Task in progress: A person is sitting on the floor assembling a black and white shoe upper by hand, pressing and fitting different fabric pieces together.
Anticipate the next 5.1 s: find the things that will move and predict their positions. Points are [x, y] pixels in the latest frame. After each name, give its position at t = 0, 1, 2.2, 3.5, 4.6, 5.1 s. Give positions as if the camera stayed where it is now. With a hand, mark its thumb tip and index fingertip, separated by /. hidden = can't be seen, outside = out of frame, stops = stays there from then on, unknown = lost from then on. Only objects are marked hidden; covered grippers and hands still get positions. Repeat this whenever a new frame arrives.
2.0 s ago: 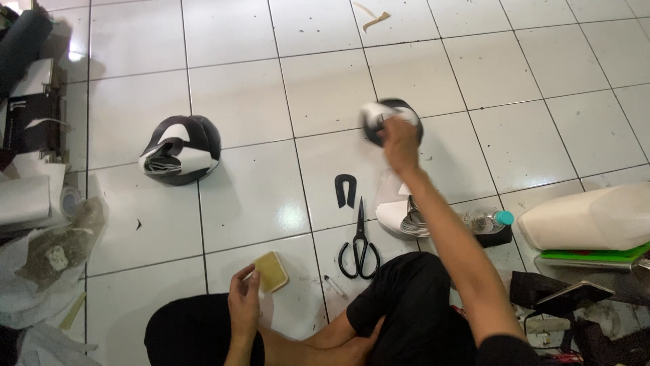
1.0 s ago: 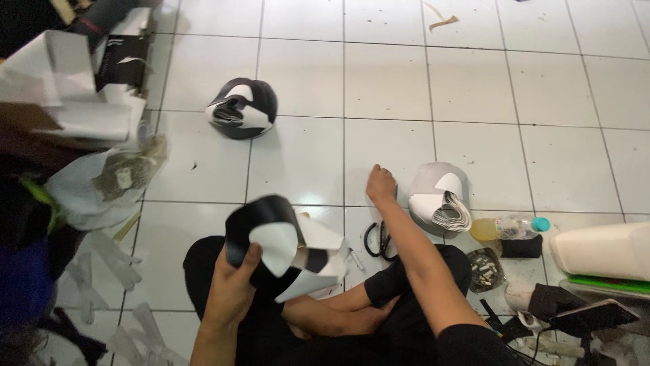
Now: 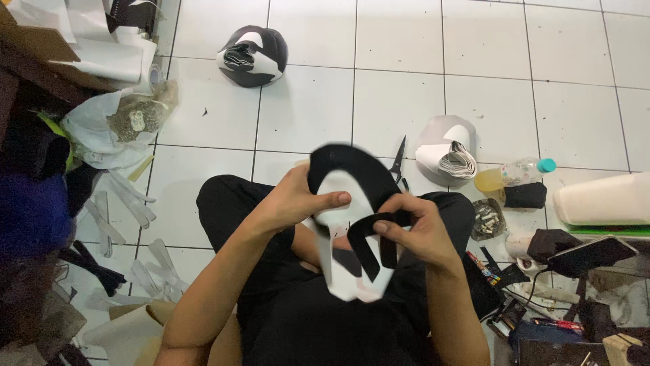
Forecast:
black and white shoe upper: [350, 211] [353, 201] [349, 208] [343, 223] [359, 229] [349, 238]
black U-shaped fabric piece: [370, 240] [357, 262] [366, 249] [399, 224] [398, 255] [386, 258]
left hand: [362, 189]/[348, 175] [363, 205]/[309, 213] [355, 229]/[357, 211] [338, 221]/[347, 216] [352, 246]/[347, 249] [355, 253]/[358, 235]
right hand: [379, 226]/[383, 217] [366, 252]/[363, 264] [366, 242]/[374, 248] [371, 236]/[383, 219] [366, 255]/[377, 250] [366, 260]/[379, 258]

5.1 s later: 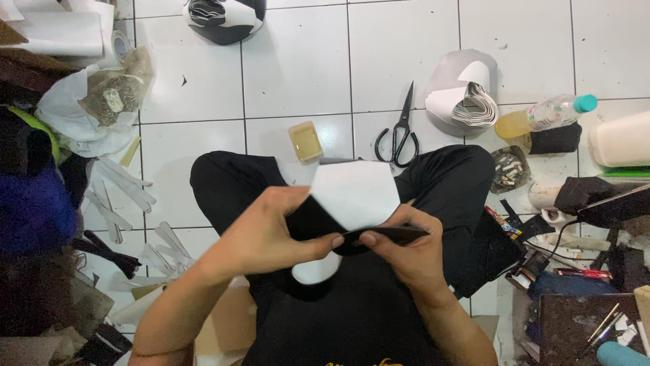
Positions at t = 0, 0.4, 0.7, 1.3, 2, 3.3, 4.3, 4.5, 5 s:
black and white shoe upper: [340, 216] [341, 218] [345, 213] [351, 214] [352, 216] [358, 204] [333, 219] [334, 202] [334, 187]
black U-shaped fabric piece: [381, 238] [376, 241] [379, 240] [367, 243] [368, 247] [377, 224] [367, 202] [377, 198] [366, 197]
left hand: [342, 238]/[344, 216] [351, 239]/[349, 216] [349, 238]/[350, 215] [352, 248]/[348, 234] [348, 248]/[353, 233] [353, 240]/[352, 210] [342, 202]/[343, 211] [327, 205]/[330, 189] [333, 206]/[344, 197]
right hand: [364, 234]/[378, 230] [361, 238]/[374, 233] [362, 243]/[374, 235] [386, 236]/[408, 245] [388, 233]/[397, 237] [371, 213]/[381, 195] [364, 262]/[376, 201] [366, 224]/[369, 204] [374, 215]/[369, 200]

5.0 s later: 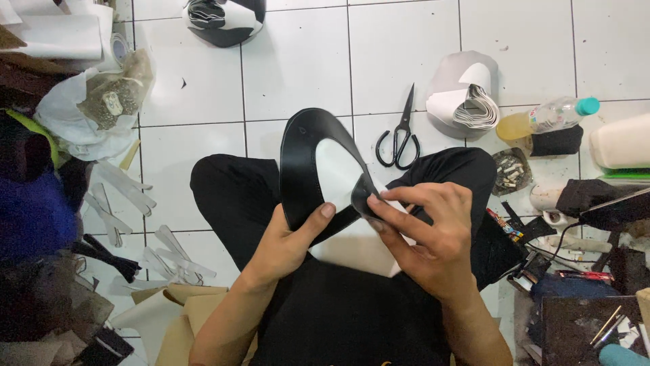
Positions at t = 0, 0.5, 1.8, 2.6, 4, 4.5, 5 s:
black and white shoe upper: [333, 188] [330, 188] [336, 183] [334, 181] [328, 171] [324, 201] [350, 166]
black U-shaped fabric piece: [366, 198] [369, 207] [359, 217] [362, 217] [363, 194] [349, 177] [347, 166]
left hand: [332, 207]/[344, 198] [332, 221]/[346, 196] [350, 198]/[337, 209] [351, 206]/[340, 199] [348, 198]/[338, 182] [306, 201]/[320, 185] [328, 196]/[322, 161]
right hand: [374, 216]/[369, 201] [368, 235]/[362, 213] [356, 199]/[357, 211] [354, 203]/[355, 208] [351, 203]/[344, 185] [349, 214]/[364, 174] [368, 188]/[401, 167]

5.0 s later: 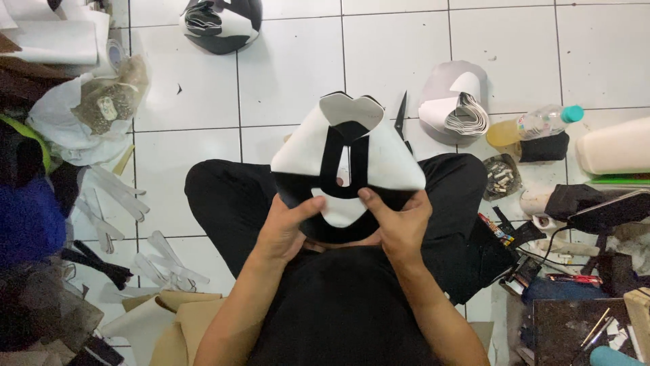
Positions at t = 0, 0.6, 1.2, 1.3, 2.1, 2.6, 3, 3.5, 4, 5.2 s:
black and white shoe upper: [347, 168] [348, 182] [358, 206] [360, 207] [369, 215] [371, 215] [366, 208] [366, 214] [366, 213] [356, 215]
black U-shaped fabric piece: [344, 168] [346, 188] [337, 222] [336, 225] [345, 235] [345, 231] [338, 228] [339, 229] [341, 231] [331, 217]
left hand: [326, 197]/[319, 163] [335, 208]/[325, 183] [342, 198]/[341, 198] [340, 201]/[340, 203] [336, 210]/[354, 201] [340, 217]/[333, 186] [346, 208]/[339, 201] [342, 210]/[331, 207] [343, 210]/[332, 208] [340, 214]/[327, 219]
right hand: [365, 189]/[396, 169] [358, 199]/[372, 171] [348, 227]/[356, 206] [351, 241]/[359, 214] [364, 211]/[370, 218] [365, 210]/[382, 214] [351, 231]/[361, 199] [354, 227]/[362, 195] [355, 232]/[363, 196] [339, 232]/[354, 199]

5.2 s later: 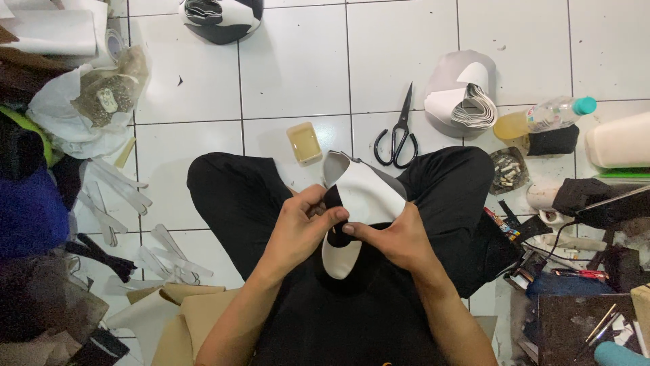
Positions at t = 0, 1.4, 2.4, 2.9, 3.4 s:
black and white shoe upper: [361, 211] [357, 209] [349, 198] [354, 182] [368, 179]
black U-shaped fabric piece: [335, 213] [332, 199] [328, 202] [320, 185] [341, 202]
left hand: [344, 210]/[332, 215] [352, 213]/[347, 211] [356, 232]/[341, 226] [344, 196]/[331, 204] [349, 219]/[339, 214]
right hand: [344, 229]/[359, 195] [349, 214]/[363, 196] [348, 215]/[356, 195] [351, 215]/[362, 189] [356, 199]/[371, 183]

